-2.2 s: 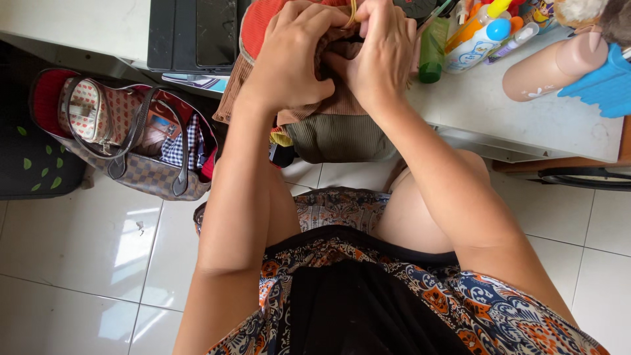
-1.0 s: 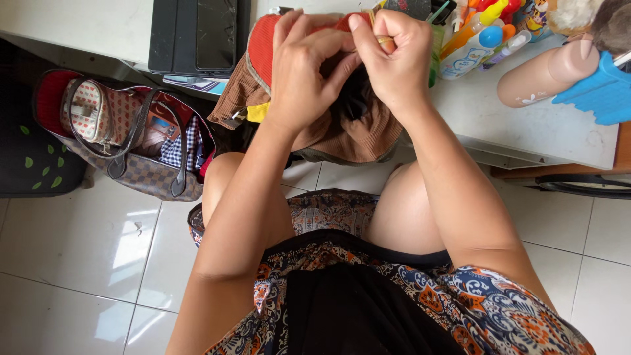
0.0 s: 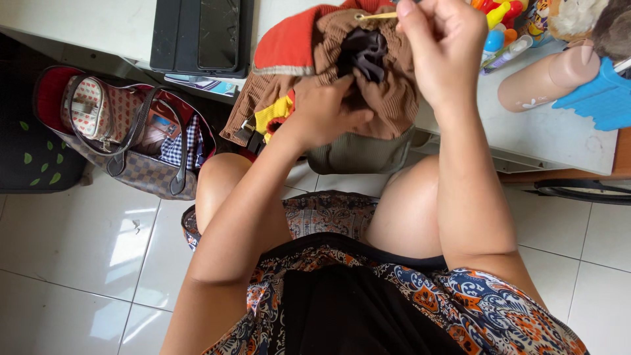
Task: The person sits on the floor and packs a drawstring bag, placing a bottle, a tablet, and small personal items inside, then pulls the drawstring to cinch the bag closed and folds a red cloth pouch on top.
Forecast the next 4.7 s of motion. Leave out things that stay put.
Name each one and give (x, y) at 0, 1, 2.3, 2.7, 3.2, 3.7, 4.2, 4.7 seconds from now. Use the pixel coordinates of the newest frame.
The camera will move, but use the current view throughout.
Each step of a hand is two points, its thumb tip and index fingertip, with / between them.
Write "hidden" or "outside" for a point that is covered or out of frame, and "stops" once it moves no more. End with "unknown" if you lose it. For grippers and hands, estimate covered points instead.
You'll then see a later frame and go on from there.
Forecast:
left hand: (368, 120)/(351, 93) (339, 17)/(352, 9) (345, 51)/(352, 47) (306, 20)/(316, 41) outside/(296, 0) outside/(335, 10) outside (353, 9)/(363, 7)
right hand: (401, 2)/(407, 31) (348, 190)/(347, 171) (356, 36)/(358, 40) (375, 17)/(374, 33) outside/(410, 19) outside/(397, 3) (382, 11)/outside (359, 14)/(359, 8)

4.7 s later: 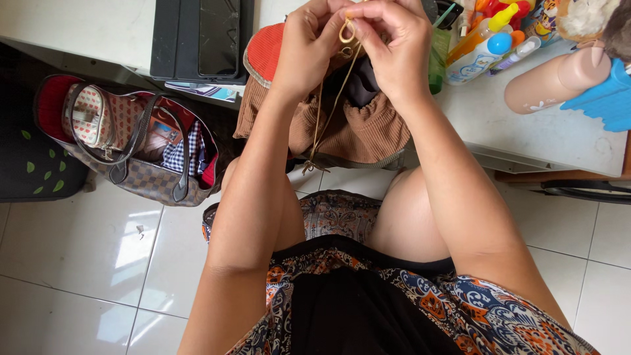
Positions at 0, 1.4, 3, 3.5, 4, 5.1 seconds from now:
left hand: (348, 14)/(358, 11) (353, 16)/(364, 8) (266, 3)/(260, 23) outside/(249, 18) (240, 4)/(231, 19) (231, 7)/(222, 20)
right hand: (353, 18)/(353, 13) (359, 12)/(366, 7) outside (400, 26)/(395, 38) outside/(463, 17) outside/(488, 23)

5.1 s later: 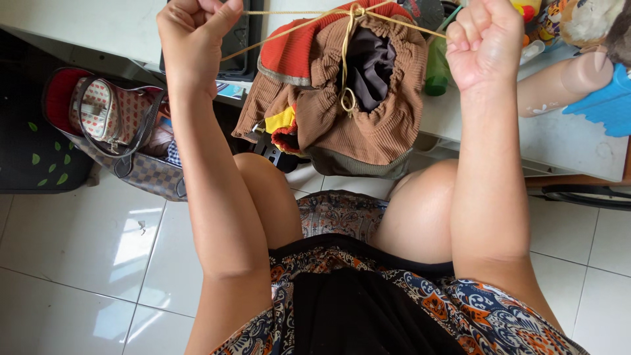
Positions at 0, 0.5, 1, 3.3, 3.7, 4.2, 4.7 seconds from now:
multicolored corduroy drawstring backpack with red flap: (335, 91) (340, 96) (339, 99) (338, 94) (340, 97) (340, 96) (339, 75)
left hand: (235, 1)/(227, 15) (306, 52)/(269, 21) (314, 96)/(301, 53) (324, 3)/outside (341, 121)/(363, 97) (351, 53)/(346, 41) (323, 28)/outside
right hand: outside/(495, 23) outside/(485, 17) (412, 20)/(421, 34) (383, 6)/outside (383, 1)/outside outside (335, 66)/(348, 61)

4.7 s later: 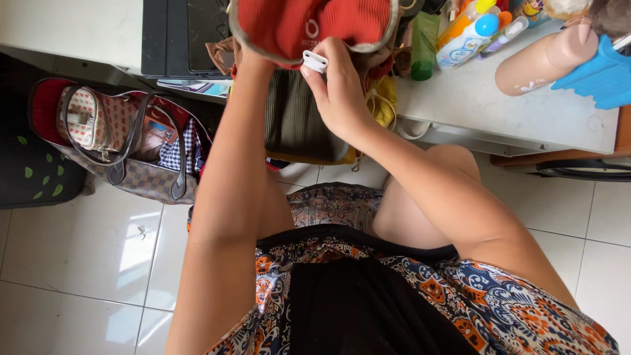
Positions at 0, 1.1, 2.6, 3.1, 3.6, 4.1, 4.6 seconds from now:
multicolored corduroy drawstring backpack with red flap: (314, 74) (306, 91) (293, 75) (293, 78) (295, 79) (298, 77) (310, 70)
left hand: (296, 29)/outside (317, 156)/(319, 168) (299, 103)/(297, 96) (298, 104)/(295, 93) (305, 112)/(280, 87) (304, 112)/(282, 89) (275, 92)/(265, 90)
right hand: (303, 65)/(315, 59) (309, 51)/(333, 58) (310, 65)/(313, 47) (305, 76)/(308, 60) (312, 74)/(313, 63) (306, 90)/(307, 74) (356, 31)/outside

